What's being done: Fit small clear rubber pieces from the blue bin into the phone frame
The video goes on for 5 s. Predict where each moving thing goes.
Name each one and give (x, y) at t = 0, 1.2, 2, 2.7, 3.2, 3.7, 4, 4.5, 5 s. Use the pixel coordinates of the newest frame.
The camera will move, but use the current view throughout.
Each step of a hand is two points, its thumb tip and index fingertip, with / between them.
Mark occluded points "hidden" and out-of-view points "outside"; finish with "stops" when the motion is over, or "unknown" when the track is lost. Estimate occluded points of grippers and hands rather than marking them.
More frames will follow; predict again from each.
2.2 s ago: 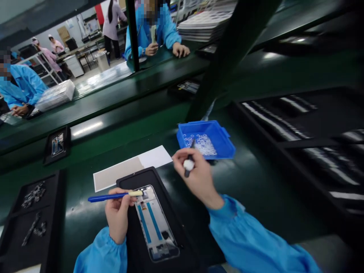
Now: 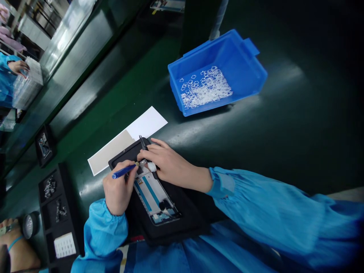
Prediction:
blue pen-like tool with cream tip: (125, 171) (145, 184) (135, 158) (139, 151) (139, 151) (137, 151) (136, 151) (134, 168) (138, 167)
black tweezers with white wrap: (150, 162) (152, 161) (139, 117) (140, 123) (140, 124) (140, 125) (145, 124) (162, 163) (162, 164)
left hand: (135, 167)/(135, 163) (133, 180)/(138, 170) (128, 158)/(127, 151) (140, 154)/(135, 141) (140, 154)/(135, 141) (138, 153)/(133, 141) (135, 153)/(131, 141) (137, 171)/(141, 174) (139, 171)/(141, 175)
right hand: (152, 161)/(139, 163) (143, 157)/(136, 160) (121, 122)/(129, 123) (126, 130)/(136, 129) (125, 130)/(137, 129) (125, 130)/(136, 130) (128, 128)/(142, 128) (144, 167)/(154, 170) (145, 166)/(153, 172)

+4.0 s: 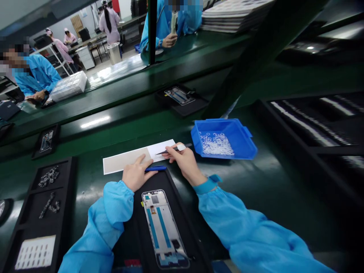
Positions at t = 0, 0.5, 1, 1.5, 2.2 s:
blue pen-like tool with cream tip: (154, 169) (150, 182) (153, 184) (153, 184) (158, 188)
black tweezers with white wrap: (176, 149) (182, 184) (180, 186) (180, 186) (180, 190)
left hand: (153, 170)/(151, 160) (153, 186)/(153, 191) (154, 187)/(153, 192) (154, 188)/(153, 192) (154, 190)/(154, 190)
right hand: (164, 146)/(169, 151) (166, 182)/(171, 190) (166, 182)/(168, 192) (166, 183)/(167, 192) (166, 186)/(171, 193)

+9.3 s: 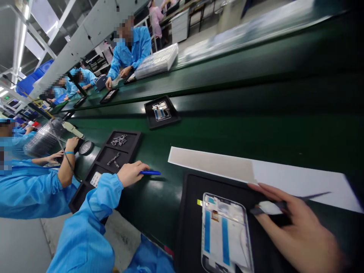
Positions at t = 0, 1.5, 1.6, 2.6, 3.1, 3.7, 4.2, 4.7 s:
blue pen-like tool with cream tip: (148, 173) (175, 198) (167, 183) (193, 184) (168, 189) (184, 187) (185, 175) (190, 184)
black tweezers with white wrap: (279, 206) (198, 189) (205, 190) (252, 216) (245, 211) (255, 214) (280, 216) (280, 217)
small black phone component: hidden (176, 187) (180, 188) (224, 202) (225, 206) (229, 207) (232, 195) (238, 197)
left hand: (141, 175)/(148, 169) (170, 185)/(173, 184) (162, 178)/(165, 176) (217, 197)/(211, 199) (173, 184)/(189, 200) (199, 181)/(202, 201) (208, 179)/(195, 177) (216, 187)/(206, 186)
right hand: (255, 204)/(252, 185) (181, 186)/(182, 177) (189, 187)/(188, 177) (229, 205)/(223, 188) (234, 209)/(222, 185) (229, 207)/(229, 186) (244, 200)/(251, 186) (242, 199)/(250, 187)

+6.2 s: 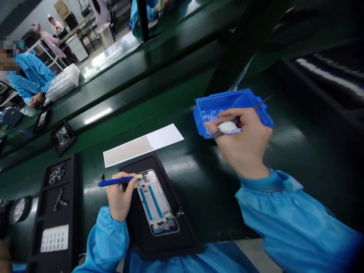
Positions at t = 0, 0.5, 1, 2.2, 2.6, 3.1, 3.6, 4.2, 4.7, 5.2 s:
blue pen-like tool with cream tip: (119, 180) (130, 175) (132, 173) (144, 182) (152, 187) (149, 198) (149, 198) (149, 198) (150, 196) (153, 197)
black tweezers with white wrap: (234, 124) (159, 170) (159, 171) (177, 164) (177, 161) (167, 166) (164, 169) (164, 170) (163, 173) (171, 163)
left hand: (133, 177)/(129, 176) (142, 173)/(139, 171) (144, 172)/(141, 170) (134, 177)/(140, 175) (142, 180)/(146, 174) (136, 183)/(144, 180) (137, 183)/(144, 182) (137, 183)/(144, 182) (137, 184)/(144, 181) (139, 184)/(149, 178)
right hand: (205, 124)/(211, 117) (163, 171)/(148, 166) (162, 170)/(148, 166) (164, 159)/(155, 153) (164, 158)/(159, 159) (153, 166)/(157, 170) (151, 169)/(156, 173) (152, 170)/(156, 174) (152, 173)/(154, 177) (156, 163)/(160, 167)

